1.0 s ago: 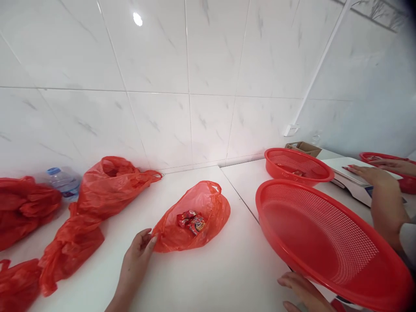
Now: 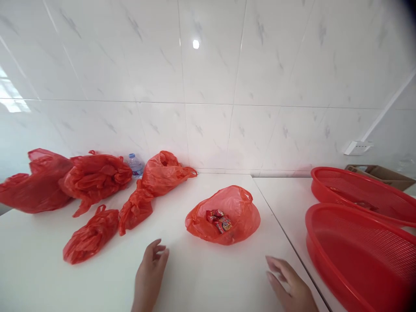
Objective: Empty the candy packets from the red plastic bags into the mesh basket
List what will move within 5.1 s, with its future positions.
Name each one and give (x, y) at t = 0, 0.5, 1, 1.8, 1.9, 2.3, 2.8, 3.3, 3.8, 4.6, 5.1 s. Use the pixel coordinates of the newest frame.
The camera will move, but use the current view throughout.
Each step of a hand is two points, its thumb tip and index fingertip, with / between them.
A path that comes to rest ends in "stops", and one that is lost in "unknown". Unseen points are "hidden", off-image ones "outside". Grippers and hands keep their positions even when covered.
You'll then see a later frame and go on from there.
red plastic bag with candy packets: (223, 217) (225, 218) (225, 195) (217, 194) (218, 197) (215, 202) (221, 199) (224, 203) (225, 200) (230, 211) (228, 210)
left hand: (169, 250)/(163, 243) (199, 225)/(187, 213) (195, 174)/(194, 171) (199, 164)/(199, 164) (200, 171)/(198, 164) (206, 203)/(190, 196) (199, 193)/(200, 195) (210, 197)/(209, 190) (207, 193)/(212, 190) (209, 196)/(216, 196) (207, 195)/(208, 194)
right hand: (266, 268)/(262, 254) (241, 207)/(255, 193) (268, 167)/(267, 169) (251, 168)/(252, 169) (251, 172)/(253, 170) (229, 200)/(234, 189) (236, 202)/(237, 201) (236, 201)/(234, 201) (250, 195)/(243, 185) (255, 195)/(244, 193) (259, 194)/(256, 196)

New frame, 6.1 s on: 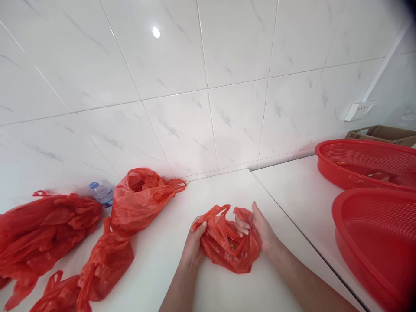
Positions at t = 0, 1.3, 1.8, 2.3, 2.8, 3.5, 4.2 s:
red plastic bag with candy packets: (229, 242) (235, 252) (233, 251) (232, 252) (234, 249) (227, 223) (210, 233)
left hand: (206, 223)/(208, 220) (224, 232)/(230, 227) (214, 229)/(220, 226) (218, 231)/(224, 230) (219, 230)/(225, 230) (201, 223)/(201, 222) (208, 229)/(206, 224)
right hand: (249, 205)/(250, 228) (232, 217)/(233, 224) (230, 224)/(230, 230) (232, 228)/(233, 228) (235, 218)/(235, 219) (254, 205)/(253, 204) (233, 216)/(232, 212)

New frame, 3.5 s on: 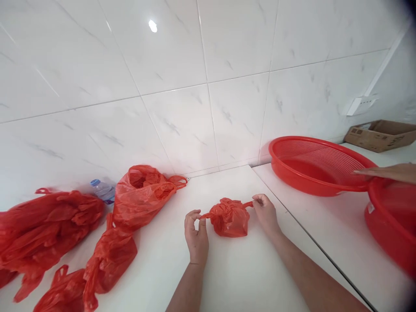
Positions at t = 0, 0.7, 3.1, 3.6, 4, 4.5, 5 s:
red plastic bag with candy packets: (229, 218) (212, 228) hidden hidden hidden hidden hidden
left hand: (203, 219)/(203, 217) (211, 224)/(208, 219) unknown
right hand: (256, 201)/(255, 200) (235, 212)/(234, 207) unknown

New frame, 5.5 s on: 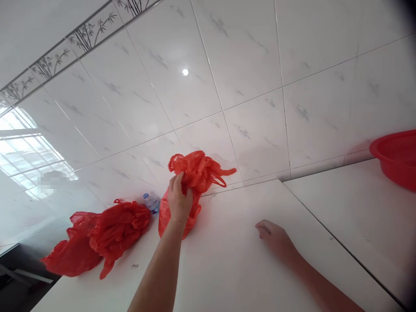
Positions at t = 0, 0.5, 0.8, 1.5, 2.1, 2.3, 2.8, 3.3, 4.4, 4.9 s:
bunch of crumpled red plastic bags: (198, 171) (251, 196) (255, 196) (250, 198) stops
thin red plastic carrier bag: hidden hidden hidden (210, 196) (228, 268) (234, 271) (244, 281) (268, 263) (250, 282) (250, 266)
left hand: (187, 189)/(184, 172) (246, 230)/(240, 207) (254, 210)/(246, 191) (206, 205)/(205, 200) (220, 259)/(222, 253) (226, 266)/(225, 258) (227, 276)/(231, 271) (236, 286)/(246, 284) (227, 271)/(224, 265) (193, 251)/(197, 249)

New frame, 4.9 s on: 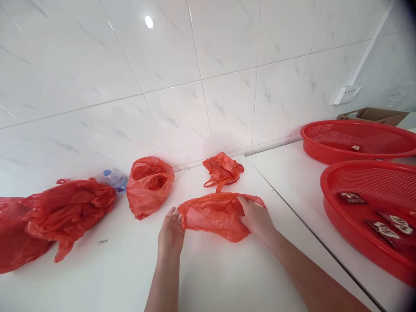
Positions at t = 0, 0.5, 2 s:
thin red plastic carrier bag: (220, 215) (218, 233) (224, 230)
left hand: (172, 213)/(175, 211) (210, 225)/(214, 211) (198, 221)/(196, 218)
right hand: (243, 214)/(238, 201) (236, 228)/(225, 207) unknown

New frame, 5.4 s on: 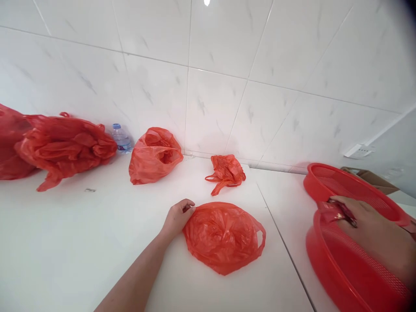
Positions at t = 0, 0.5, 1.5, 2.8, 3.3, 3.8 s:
thin red plastic carrier bag: (224, 237) (215, 239) (224, 237) (225, 230) (225, 220) (218, 210)
handful of red candy packets: (339, 212) (220, 232) (219, 234) hidden hidden hidden
left hand: (194, 208)/(195, 209) (193, 208)/(194, 209) (191, 224)/(190, 206) (182, 199)/(170, 170) unknown
right hand: (329, 217)/(325, 198) (235, 232)/(223, 212) (257, 249)/(263, 236) unknown

